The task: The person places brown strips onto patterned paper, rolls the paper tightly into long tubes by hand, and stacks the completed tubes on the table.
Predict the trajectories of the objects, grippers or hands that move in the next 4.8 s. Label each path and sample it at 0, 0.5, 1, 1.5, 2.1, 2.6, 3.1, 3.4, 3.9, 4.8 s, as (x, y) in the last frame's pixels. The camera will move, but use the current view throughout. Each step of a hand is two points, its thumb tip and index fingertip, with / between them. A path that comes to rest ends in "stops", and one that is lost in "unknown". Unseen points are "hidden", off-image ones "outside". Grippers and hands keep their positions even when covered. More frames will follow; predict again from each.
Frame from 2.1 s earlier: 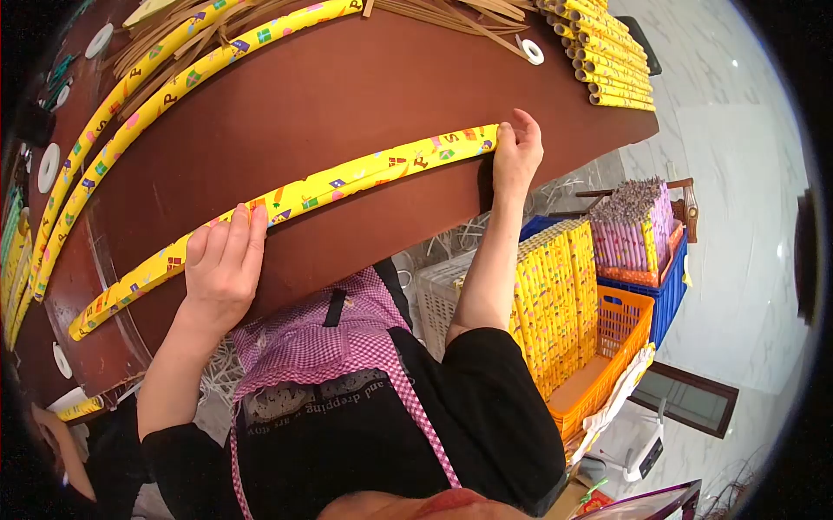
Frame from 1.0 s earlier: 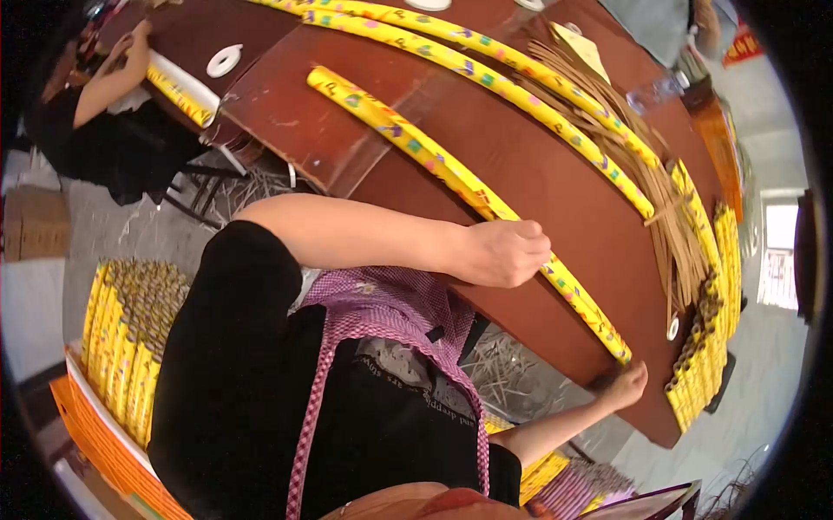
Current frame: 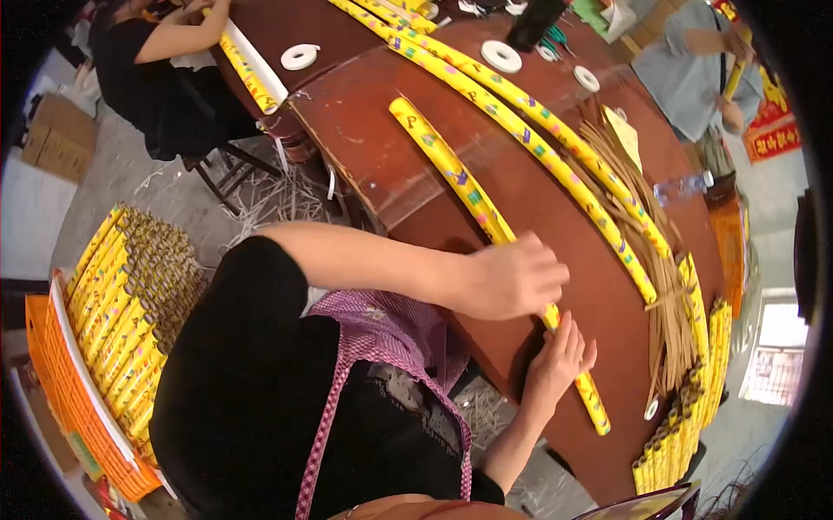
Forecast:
yellow patterned paper tube: (513, 250) (498, 234) stops
left hand: (539, 306)/(543, 294) (401, 77)/(381, 101) (410, 97)/(383, 107) (399, 100)/(384, 107) (394, 106)/(383, 105) (396, 103)/(401, 96) (395, 85)/(381, 92) (422, 112)/(386, 104) (426, 115)/(386, 104) (398, 105)/(387, 113)

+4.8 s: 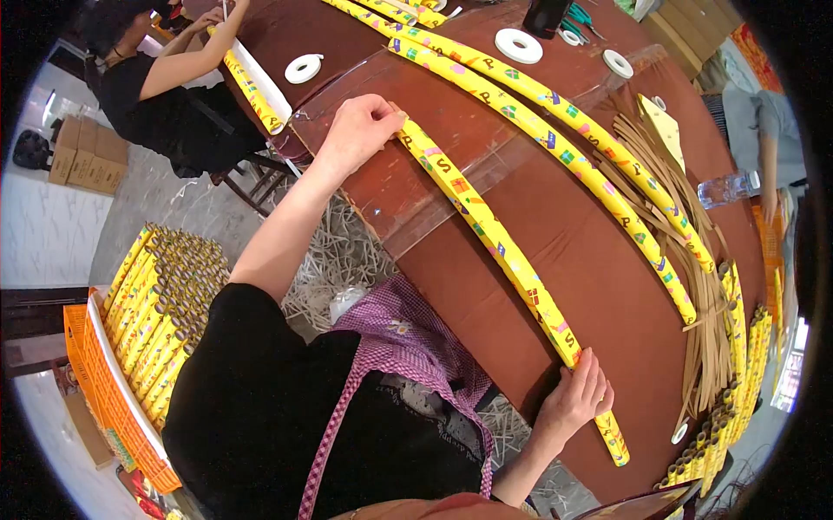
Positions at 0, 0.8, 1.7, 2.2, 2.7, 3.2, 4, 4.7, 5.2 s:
yellow patterned paper tube: (515, 263) (520, 271) (538, 296) (547, 308) (559, 330) (563, 337) (581, 364) stops
left hand: (400, 117)/(391, 125) (396, 120)/(396, 105) (391, 115)/(400, 103) (389, 117)/(398, 93) (554, 345)/(588, 347) (556, 349)/(587, 343) (552, 351)/(585, 352) stops
right hand: (571, 371)/(591, 350) (572, 370)/(590, 349) (574, 370)/(593, 353) (573, 370)/(593, 352) (572, 369)/(593, 351) (572, 371)/(593, 353) (562, 390)/(599, 377) (583, 395)/(607, 374) (585, 398)/(608, 383)

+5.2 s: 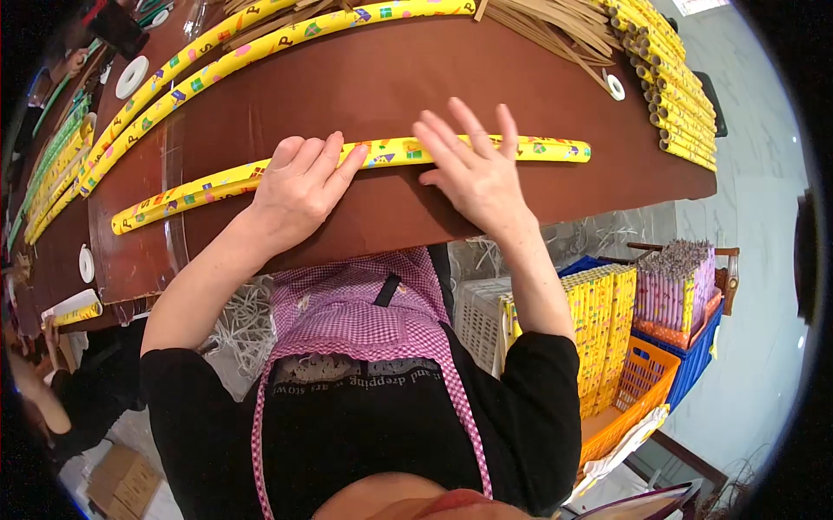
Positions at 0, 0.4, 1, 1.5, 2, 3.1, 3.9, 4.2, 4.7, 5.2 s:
yellow patterned paper tube: (362, 155) (376, 153) (396, 157) (386, 160) (395, 159) (403, 159) (390, 157) (372, 156) (355, 157) (324, 163)
right hand: (434, 165)/(422, 131) (453, 176)/(436, 159) (410, 169)/(494, 116) (431, 187)/(506, 155) (463, 155)/(534, 133) (513, 180)/(566, 163) (552, 168)/(588, 147) (520, 160)/(562, 111) (443, 168)/(421, 133) (435, 169)/(401, 153)

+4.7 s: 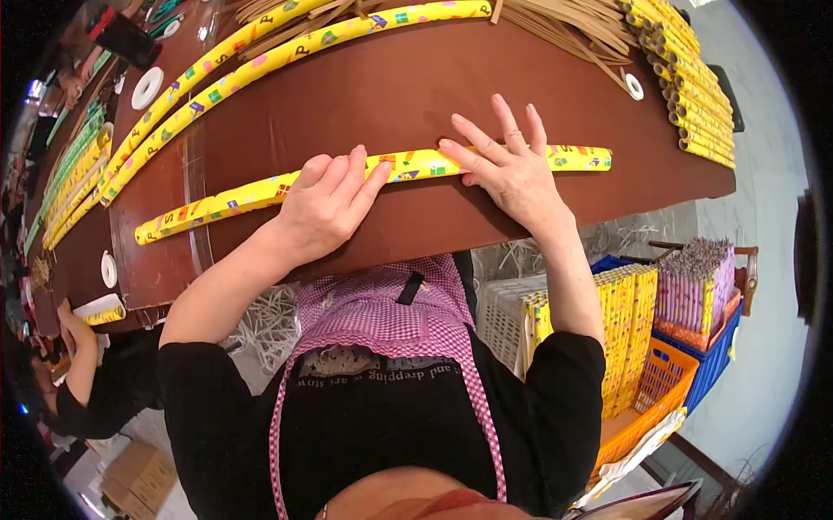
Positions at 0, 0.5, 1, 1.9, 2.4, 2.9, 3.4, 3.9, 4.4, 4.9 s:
yellow patterned paper tube: (380, 168) (349, 174) (317, 175) (309, 183) (305, 180) (304, 184) (303, 182) (296, 185) (297, 184) (286, 187)
left hand: (357, 196)/(378, 161) (358, 198)/(373, 160) (359, 198)/(368, 159) (297, 205)/(306, 166) (298, 203)/(304, 168) (294, 204)/(302, 169) (280, 221)/(296, 190) (249, 218)/(259, 175) (240, 208)/(275, 194) (240, 208)/(270, 188)
right hand: (467, 177)/(444, 143) (460, 178)/(425, 164) (427, 179)/(387, 150) (382, 199)/(339, 130) (365, 188)/(312, 177) (363, 189)/(315, 179) (363, 191)/(315, 182) (363, 190)/(316, 180) (366, 190)/(317, 179) (329, 205)/(273, 179)

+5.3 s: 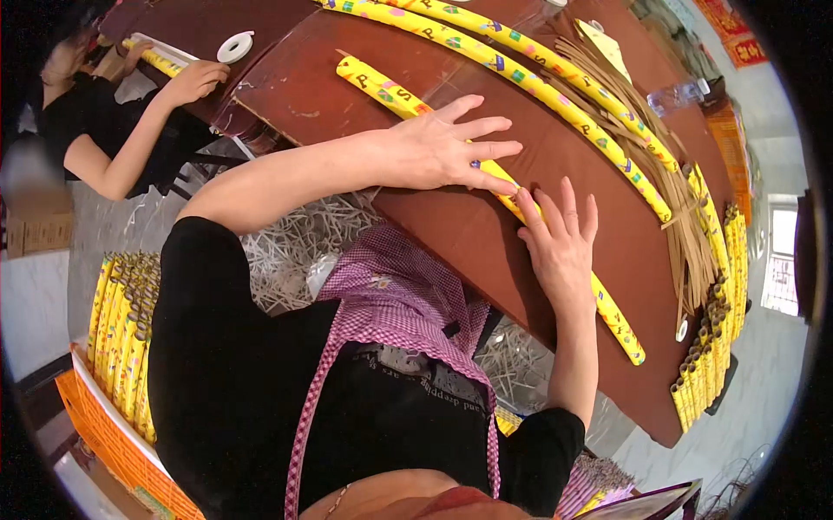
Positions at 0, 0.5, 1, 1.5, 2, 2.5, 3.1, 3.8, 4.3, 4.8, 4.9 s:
yellow patterned paper tube: (505, 186) (526, 204) (518, 197) (527, 208) (521, 197) (517, 196) (515, 194) (497, 187) stops
left hand: (466, 167)/(509, 189) (433, 156)/(482, 148) (389, 109)/(417, 73) (382, 99)/(406, 80) stops
right hand: (527, 229)/(524, 190) (544, 246)/(542, 209) (550, 253)/(550, 212) (533, 262)/(559, 201) (500, 216)/(493, 165) (495, 227)/(494, 164) (474, 190)/(453, 143) (451, 161)/(430, 110) (428, 151)/(420, 92) (415, 137)/(406, 79) (415, 136)/(401, 82)

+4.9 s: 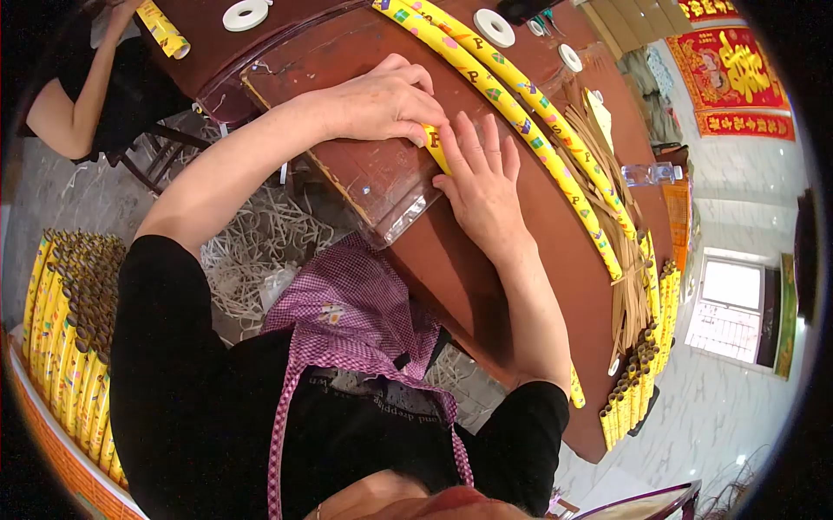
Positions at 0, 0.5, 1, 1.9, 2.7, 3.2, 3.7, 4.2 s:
yellow patterned paper tube: (508, 253) (505, 243) (507, 238) (532, 259) (527, 260) (534, 285) (542, 296) (548, 314)
left hand: (416, 142)/(440, 124) (416, 139)/(460, 92) (417, 138)/(463, 84) (422, 136)/(449, 119) (421, 138)/(448, 119) (416, 130)/(446, 116) (413, 127)/(445, 115) (481, 191)/(506, 173)
right hand: (436, 182)/(444, 126) (438, 177)/(442, 126) (435, 173)/(433, 123) (549, 300)/(552, 246) (473, 237)/(499, 188) (482, 320)/(519, 263) (526, 360)/(563, 321) (551, 341)/(566, 324)

